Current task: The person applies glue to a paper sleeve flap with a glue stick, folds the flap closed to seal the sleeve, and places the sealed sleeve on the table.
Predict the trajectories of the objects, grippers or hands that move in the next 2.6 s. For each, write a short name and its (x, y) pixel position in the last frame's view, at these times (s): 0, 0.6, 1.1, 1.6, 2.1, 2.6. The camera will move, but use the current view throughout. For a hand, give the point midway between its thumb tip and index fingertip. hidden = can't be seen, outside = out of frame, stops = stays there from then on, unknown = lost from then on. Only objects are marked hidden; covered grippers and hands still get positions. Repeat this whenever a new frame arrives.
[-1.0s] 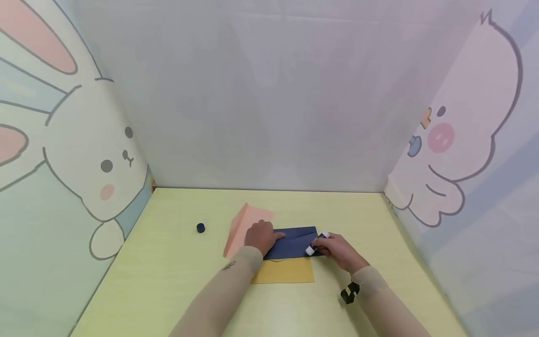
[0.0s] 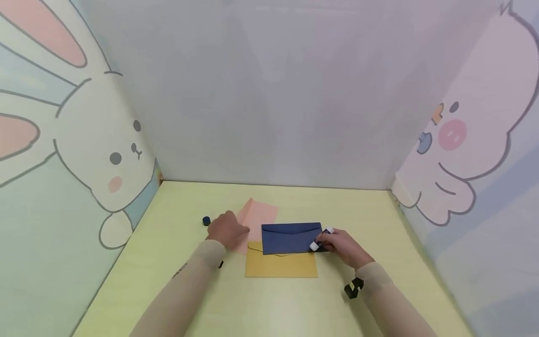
pink paper envelope: (254, 226) (247, 222) (255, 201) (277, 209) (282, 214) (287, 214)
glue stick: (322, 239) (322, 239) (322, 239) (326, 233) (357, 222) (353, 222)
left hand: (239, 231) (224, 224) (234, 194) (257, 202) (262, 206) (270, 203)
right hand: (318, 242) (319, 242) (319, 241) (322, 236) (354, 222) (350, 222)

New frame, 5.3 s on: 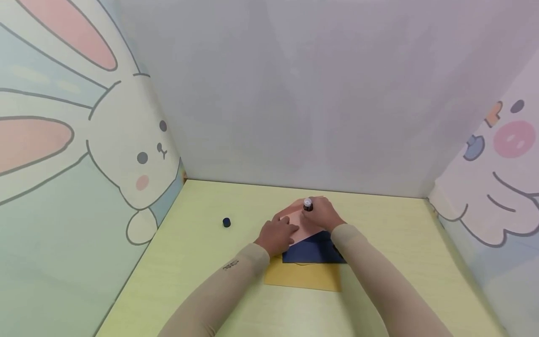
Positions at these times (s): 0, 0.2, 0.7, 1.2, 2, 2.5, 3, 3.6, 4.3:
glue stick: (308, 207) (311, 205) (314, 204) (321, 201) (301, 209) (307, 207) (314, 205) (320, 204) (303, 209)
right hand: (306, 213) (310, 212) (313, 210) (317, 207) (298, 215) (306, 213) (313, 211) (317, 209) (301, 216)

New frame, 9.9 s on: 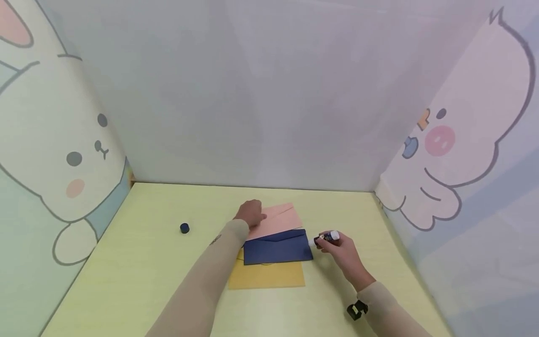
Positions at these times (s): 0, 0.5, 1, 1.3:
left hand: (260, 218) (267, 213) (274, 218) (272, 217)

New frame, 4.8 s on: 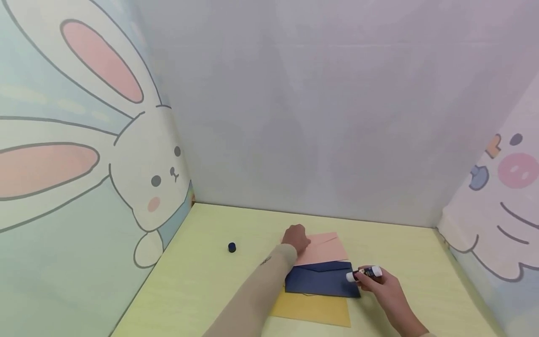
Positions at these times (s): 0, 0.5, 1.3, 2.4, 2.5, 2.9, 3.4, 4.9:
left hand: (308, 245) (319, 246) (317, 248) (303, 244) (305, 242) (314, 246) (312, 248) (303, 245)

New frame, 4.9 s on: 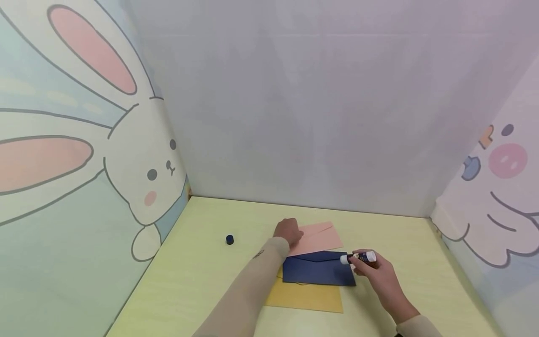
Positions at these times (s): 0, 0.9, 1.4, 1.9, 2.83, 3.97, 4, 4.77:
glue stick: (358, 257) (326, 245) (319, 233) (320, 232) (319, 237) stops
left hand: (299, 237) (297, 232) (321, 254) (324, 253) (321, 257) stops
right hand: (354, 259) (322, 243) (319, 233) (319, 233) (318, 236) stops

